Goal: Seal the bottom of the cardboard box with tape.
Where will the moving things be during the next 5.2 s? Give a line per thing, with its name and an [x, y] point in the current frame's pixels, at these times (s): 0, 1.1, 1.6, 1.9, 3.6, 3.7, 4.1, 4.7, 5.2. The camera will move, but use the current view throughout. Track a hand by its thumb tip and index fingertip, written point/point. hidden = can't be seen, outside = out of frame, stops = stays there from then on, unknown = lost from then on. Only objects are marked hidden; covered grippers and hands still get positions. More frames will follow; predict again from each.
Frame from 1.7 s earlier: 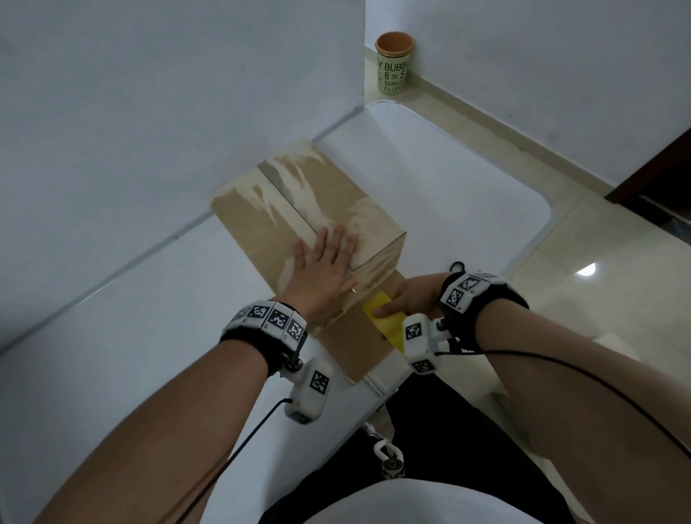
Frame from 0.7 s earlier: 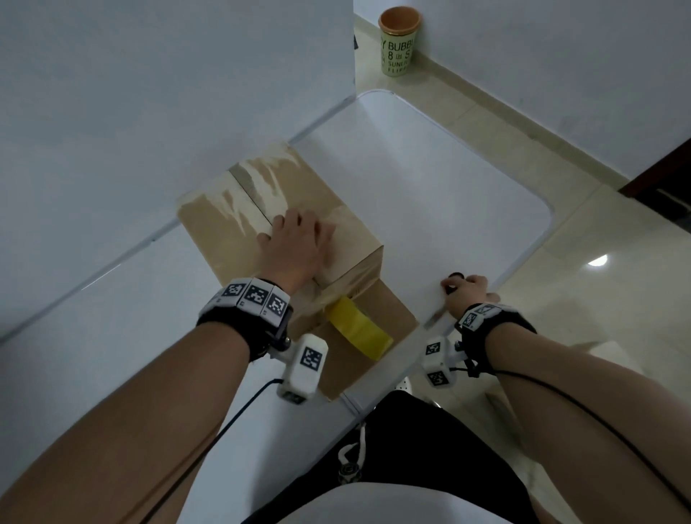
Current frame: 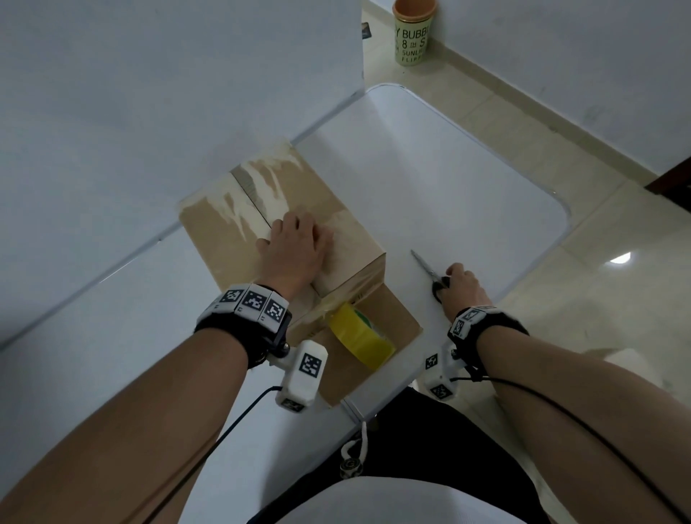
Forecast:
yellow tape roll: [362, 336] [366, 333] [360, 346] [367, 359] [372, 358] [369, 362] [365, 367] [424, 239] [460, 221]
black-handled scissors: [433, 277] [306, 298] [305, 296] [305, 295] [386, 308] [395, 298] [424, 266] stops
left hand: [327, 230]/[310, 232] [347, 323]/[347, 327] [341, 332]/[339, 325] [343, 333]/[345, 335] [358, 338]/[360, 333] [359, 341]/[360, 336] [368, 342]/[374, 339] [417, 213]/[430, 201] [398, 194]/[404, 176]
right hand: [442, 287]/[450, 278] [330, 301]/[305, 271] [331, 300]/[307, 265] [331, 298]/[307, 265] [380, 322]/[382, 315] unknown

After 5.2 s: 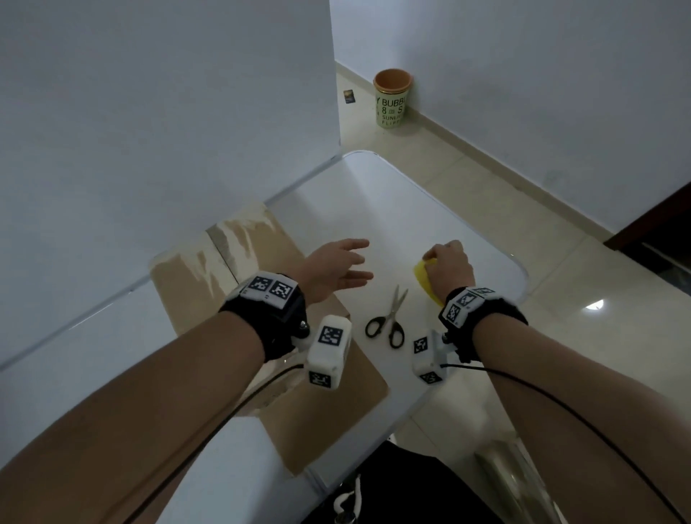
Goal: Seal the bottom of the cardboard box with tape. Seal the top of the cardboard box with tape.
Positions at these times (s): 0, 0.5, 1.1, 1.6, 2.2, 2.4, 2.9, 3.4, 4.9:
yellow tape roll: [429, 278] [444, 276] [444, 276] [444, 276] [444, 276] [442, 277] [425, 273] [310, 252] [279, 334]
left hand: [362, 260]/[369, 243] [278, 261]/[298, 259] [257, 339]/[267, 313] [259, 344]/[267, 314] [303, 355]/[283, 305] [289, 317]/[278, 290] [300, 282]/[308, 263] [243, 262]/[265, 235] [152, 346]/[150, 346]
right hand: [435, 262]/[427, 260] [390, 278]/[370, 278] [308, 378]/[288, 374] [303, 385]/[289, 383] [384, 333]/[373, 325] [412, 314]/[427, 291] [416, 288]/[424, 285] [298, 268]/[319, 270] [204, 374]/[248, 374]

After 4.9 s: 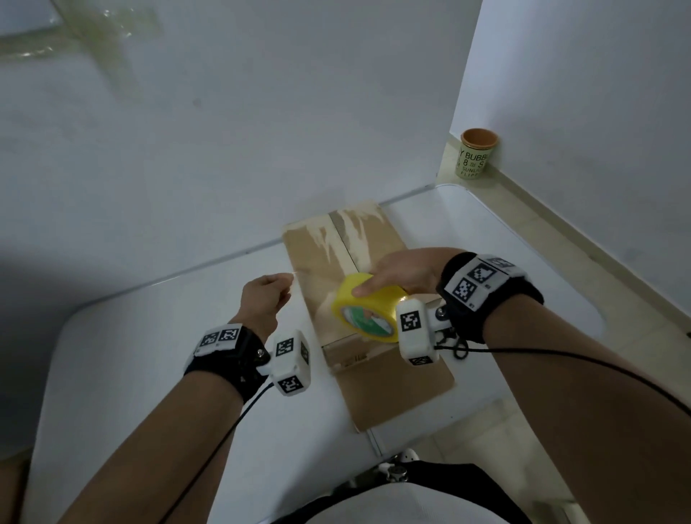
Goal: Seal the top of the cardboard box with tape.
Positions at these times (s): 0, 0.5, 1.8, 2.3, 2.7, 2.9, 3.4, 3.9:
yellow tape roll: [369, 308] [395, 316] [437, 298] [446, 295] [444, 296] [440, 327] [431, 320] [471, 285]
left hand: [290, 279]/[291, 278] [287, 286]/[284, 286] [318, 315]/[317, 313] [332, 299]/[333, 294] [323, 294]/[325, 290] [312, 305]/[313, 302] [337, 338]/[334, 326] [334, 349]/[333, 336]
right hand: [350, 293]/[371, 309] [374, 307]/[405, 308] [424, 283]/[432, 273] [423, 282]/[435, 275] [422, 283]/[445, 279] [409, 299]/[442, 304] [420, 303]/[424, 296] [422, 296]/[425, 304]

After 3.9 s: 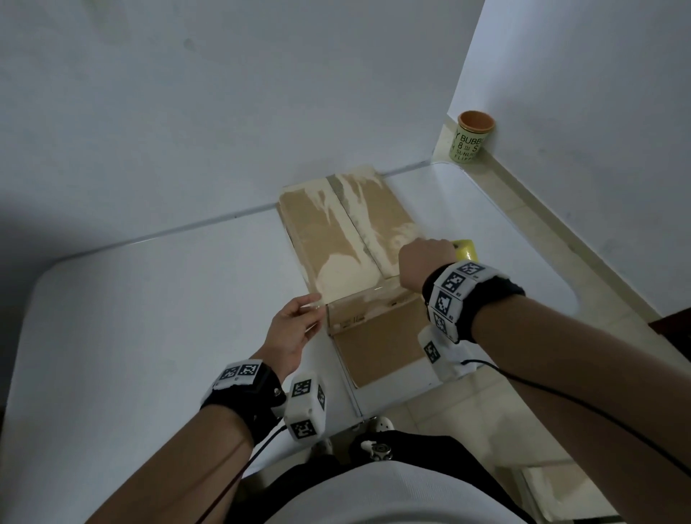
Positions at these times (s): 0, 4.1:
left hand: [322, 312]/[322, 299] [329, 309]/[335, 321]

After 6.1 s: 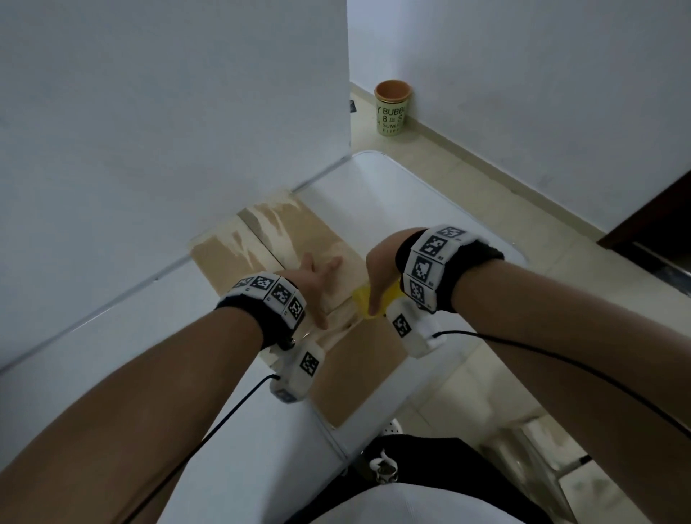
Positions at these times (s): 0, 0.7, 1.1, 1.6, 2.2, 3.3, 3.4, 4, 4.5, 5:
yellow tape roll: [375, 298] [388, 251] [389, 254] [394, 237] [393, 224] [405, 234] stops
black-handled scissors: hidden [401, 307] [401, 307] [401, 307] [401, 307] [407, 293] [414, 289] [420, 292] [408, 304] [408, 288]
left hand: [326, 332]/[341, 260] [323, 331]/[341, 258] [325, 330]/[341, 257] [322, 333]/[342, 260] [387, 256]/[385, 235] [394, 252]/[390, 248] [395, 252]/[391, 247] stops
right hand: [382, 314]/[389, 286] [382, 268]/[398, 263] [402, 255]/[404, 253] [395, 253]/[396, 259] [385, 235]/[384, 237] [410, 308]/[400, 302] [418, 302]/[412, 297] [426, 298]/[432, 297] [406, 322]/[405, 313] [395, 297]/[390, 297]

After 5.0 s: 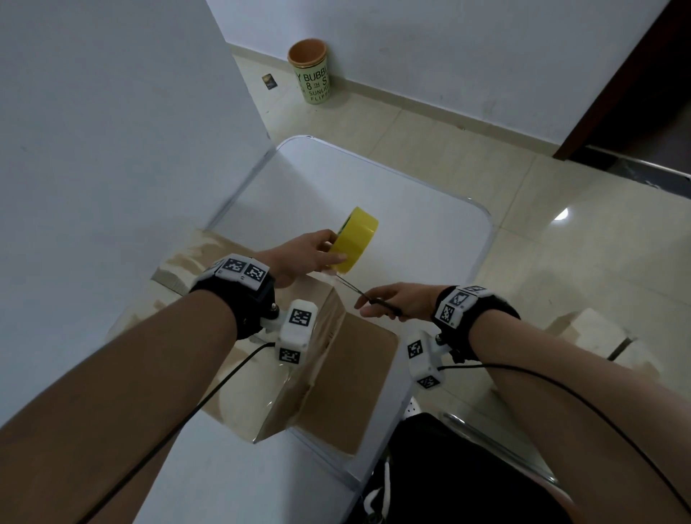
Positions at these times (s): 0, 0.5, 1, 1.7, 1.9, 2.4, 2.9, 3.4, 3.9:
yellow tape roll: [353, 240] [355, 240] [355, 238] [335, 224] [332, 223] [334, 224] [334, 227] [337, 242] [333, 257]
black-handled scissors: [368, 297] [370, 291] [368, 292] [391, 274] [380, 271] [373, 274] stops
left hand: [345, 258]/[344, 252] [348, 257]/[349, 252] [347, 257]/[348, 250] [333, 238]/[332, 236] [328, 241]/[327, 234] [319, 230]/[317, 208] [314, 224]/[317, 214] [251, 247]/[262, 236] [267, 335]/[259, 342]
right hand: [357, 311]/[354, 310] [356, 303]/[355, 298] [355, 307]/[364, 303] [382, 287]/[405, 286] [391, 259]/[392, 244] [337, 247]/[344, 217] [333, 249]/[337, 212] [321, 251]/[335, 241] [346, 248]/[351, 265]

